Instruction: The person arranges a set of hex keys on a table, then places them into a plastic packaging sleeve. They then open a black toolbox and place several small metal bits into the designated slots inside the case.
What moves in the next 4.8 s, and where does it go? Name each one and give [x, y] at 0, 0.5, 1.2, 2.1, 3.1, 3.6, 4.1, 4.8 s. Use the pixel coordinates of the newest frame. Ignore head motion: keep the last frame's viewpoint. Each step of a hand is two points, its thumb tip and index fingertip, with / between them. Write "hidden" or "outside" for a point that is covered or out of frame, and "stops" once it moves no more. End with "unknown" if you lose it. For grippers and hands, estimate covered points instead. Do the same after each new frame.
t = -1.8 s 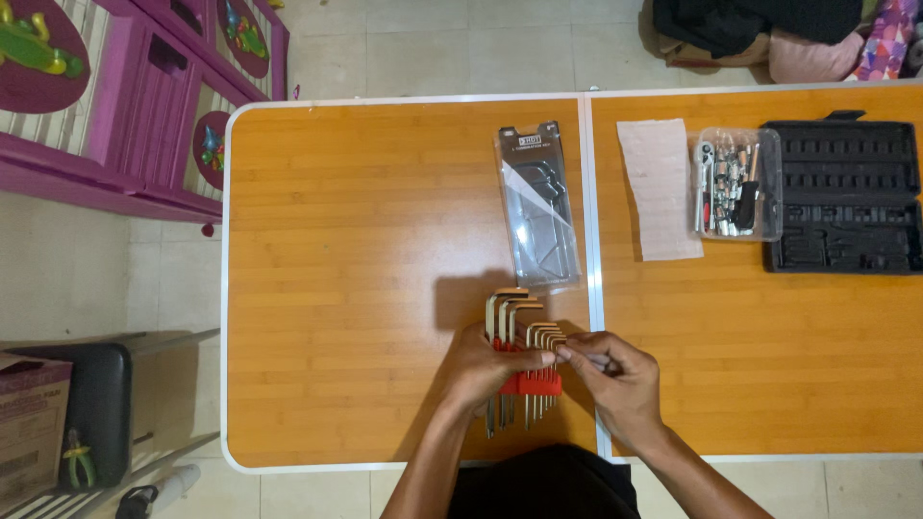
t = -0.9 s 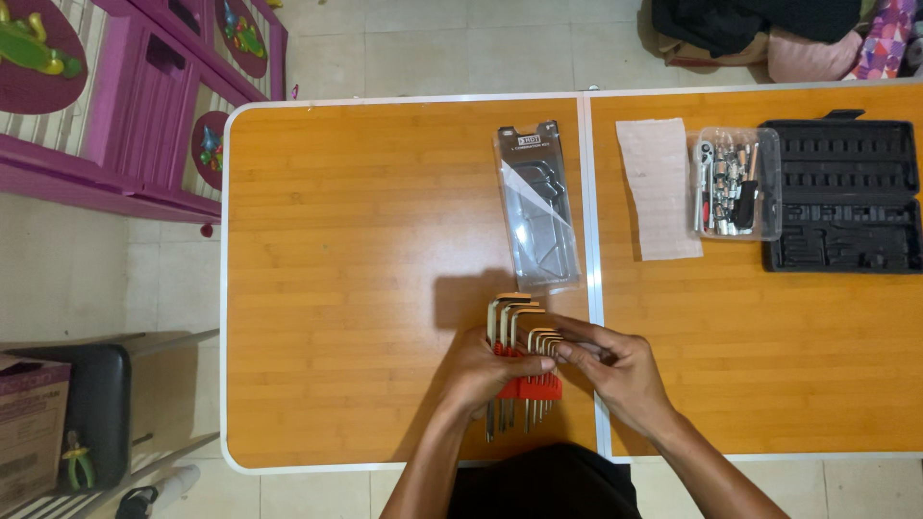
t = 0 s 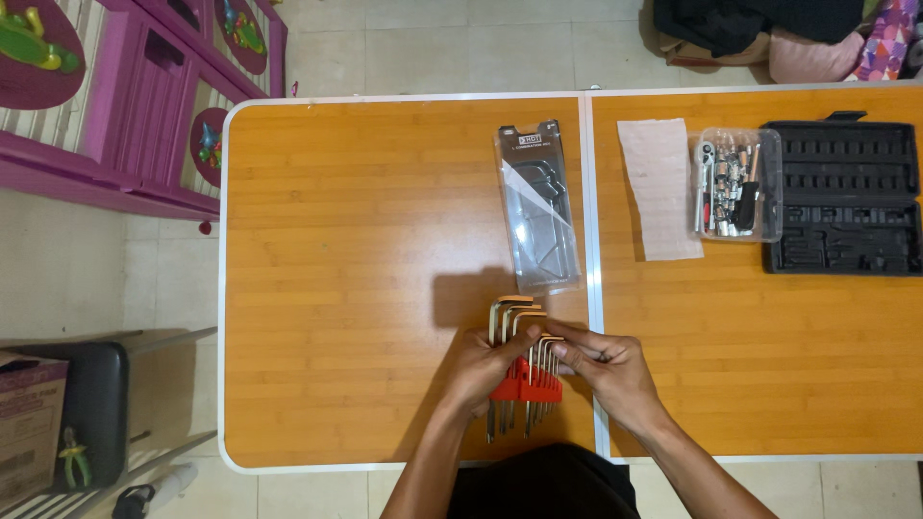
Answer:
left hand: [535, 326]/[541, 337] [533, 326]/[540, 341] [534, 332]/[542, 341] [541, 340]/[536, 340] [537, 330]/[539, 333] [529, 322]/[538, 326] [523, 310]/[532, 321] [517, 304]/[536, 323]
right hand: [560, 345]/[548, 324] [553, 346]/[550, 318] [556, 341]/[544, 338] [565, 340]/[554, 332] [562, 335]/[553, 332] [566, 334]/[554, 321] [526, 377]/[514, 376] [535, 366]/[520, 360]

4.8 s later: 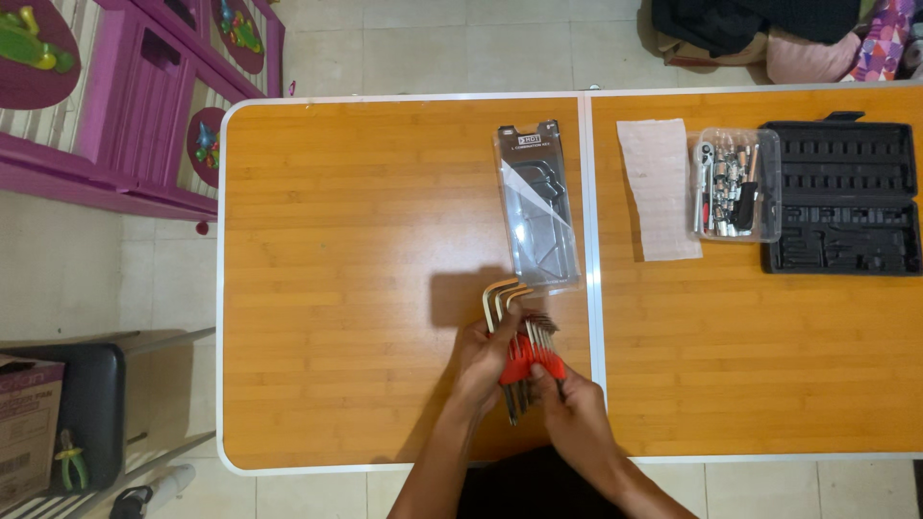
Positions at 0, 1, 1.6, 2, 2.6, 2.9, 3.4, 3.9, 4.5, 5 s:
hex key set in red holder: [524, 353] [523, 347] [529, 346] [530, 348] [529, 350] [530, 349] [530, 350] [544, 305] [530, 246] [520, 210]
left hand: [515, 304]/[534, 323] [514, 316]/[537, 297] [497, 294]/[551, 305] [514, 299]/[553, 309] [520, 308]/[554, 311] [521, 307]/[556, 311] [520, 310]/[555, 313] [532, 274]/[554, 282] [534, 245]/[532, 246] [540, 218]/[525, 210]
right hand: [533, 366]/[517, 360] [532, 375]/[541, 350] [536, 371]/[526, 362] [542, 373]/[524, 364] [539, 377]/[520, 367] [540, 376]/[522, 363] [550, 367]/[526, 367] [531, 340]/[552, 308] [530, 283]/[554, 234] [529, 270]/[546, 227]

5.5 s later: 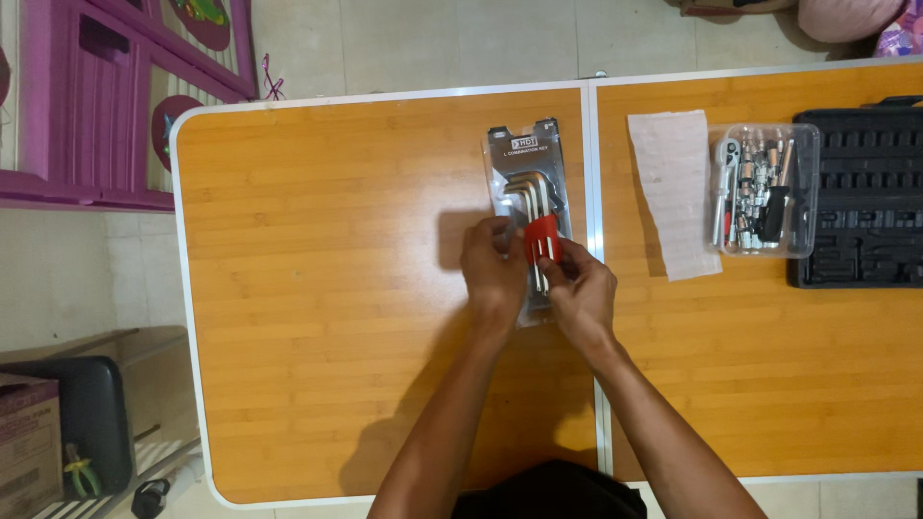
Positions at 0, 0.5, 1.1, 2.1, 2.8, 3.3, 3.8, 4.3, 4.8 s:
left hand: [518, 228]/[507, 222] [519, 252]/[512, 233] [525, 254]/[513, 229] [528, 250]/[519, 232] [527, 255]/[520, 234] stops
right hand: [544, 260]/[554, 238] [542, 258]/[553, 237] [543, 257]/[551, 224] [537, 280]/[548, 236] [536, 297]/[551, 234] [563, 295]/[552, 236] [561, 282]/[551, 236] [564, 274]/[550, 236] [561, 269]/[547, 236]

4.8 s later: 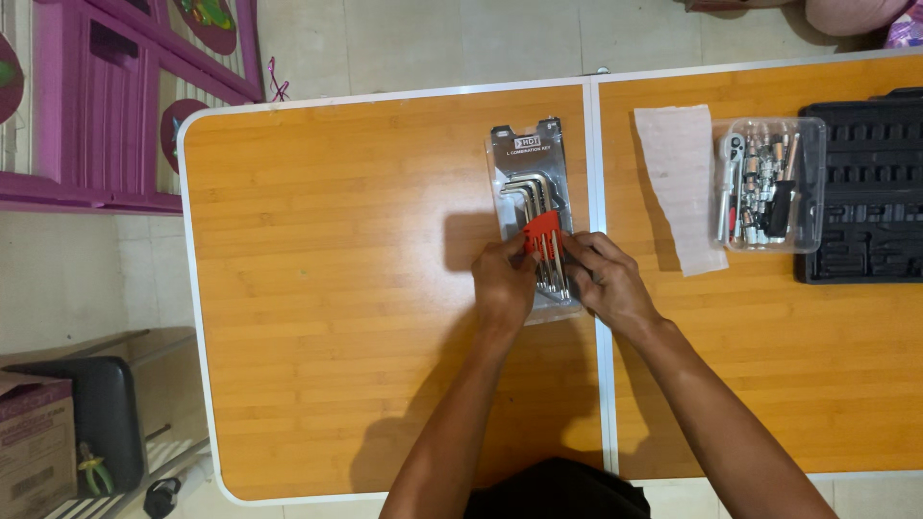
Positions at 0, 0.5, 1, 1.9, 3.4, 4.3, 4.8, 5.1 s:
left hand: [535, 254]/[526, 230] [535, 252]/[524, 231] [536, 249]/[525, 225] [537, 242]/[528, 217] [535, 279]/[530, 222] stops

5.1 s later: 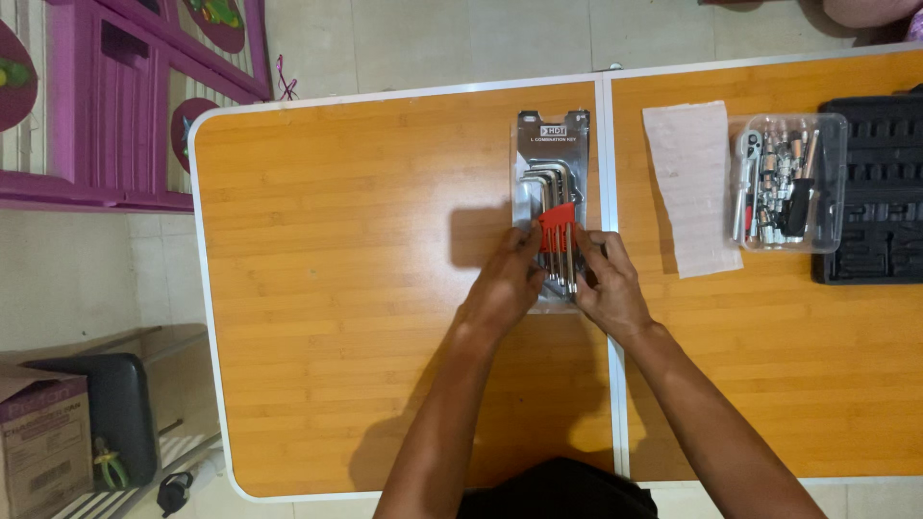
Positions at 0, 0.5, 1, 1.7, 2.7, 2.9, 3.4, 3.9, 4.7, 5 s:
hex key set in red holder: [555, 225] [554, 225] [555, 223] [555, 227] [552, 226] [552, 226] [551, 229] [549, 228] [570, 228] [612, 217]
clear plastic blister sleeve: [552, 213] [547, 214] [548, 214] [552, 215] [548, 217] [545, 216] [544, 218] [542, 218] [537, 237] [520, 236]
left hand: [543, 274]/[543, 224] [553, 267]/[537, 219] [557, 240]/[535, 200] [523, 220]/[516, 200] [524, 234]/[516, 199] [521, 235]/[513, 201] [531, 237]/[520, 202] [536, 236]/[513, 227] [511, 230]/[515, 208] [493, 233]/[499, 212]
right hand: [579, 274]/[576, 224] [557, 292]/[573, 225] [554, 292]/[571, 228] [566, 264]/[571, 241] [571, 264]/[579, 226] [569, 267]/[573, 225] [572, 259]/[573, 238] [569, 261]/[575, 246] [595, 254]/[578, 232] [630, 249]/[615, 216]

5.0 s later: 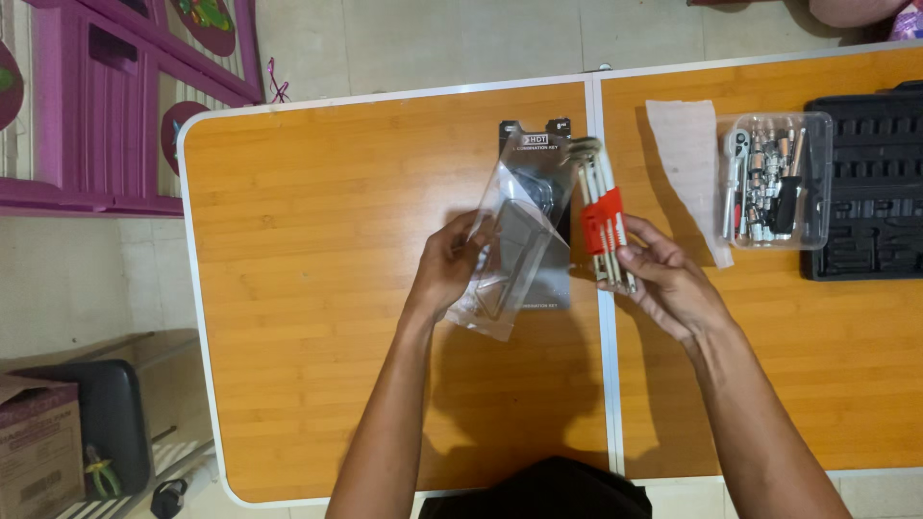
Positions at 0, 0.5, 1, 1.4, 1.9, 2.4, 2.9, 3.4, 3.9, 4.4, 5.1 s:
hex key set in red holder: [601, 218] [573, 272] [554, 314] [538, 320] [528, 334] [537, 360] [538, 366] [544, 378] [542, 373] stops
clear plastic blister sleeve: [511, 238] [529, 262] [529, 308] [514, 317] [514, 327] [529, 356] [532, 361] [538, 370] [536, 364] stops
left hand: [484, 235]/[489, 214] [511, 289]/[513, 278] [529, 324]/[511, 274] [538, 302]/[525, 270] [540, 323]/[533, 292] [552, 349]/[547, 327] [549, 358]/[547, 342] [558, 368]/[558, 351] [558, 366]/[557, 347] [557, 368]/[555, 344] [554, 360]/[553, 346]
right hand: [620, 250]/[604, 217] [592, 306]/[586, 273] [574, 346]/[574, 305] [561, 356]/[561, 313] [557, 356]/[550, 322] [569, 342]/[564, 325] [578, 355]/[577, 338] [574, 351]/[587, 310] [577, 367]/[587, 342] [575, 366]/[573, 350] [571, 356]/[573, 339]

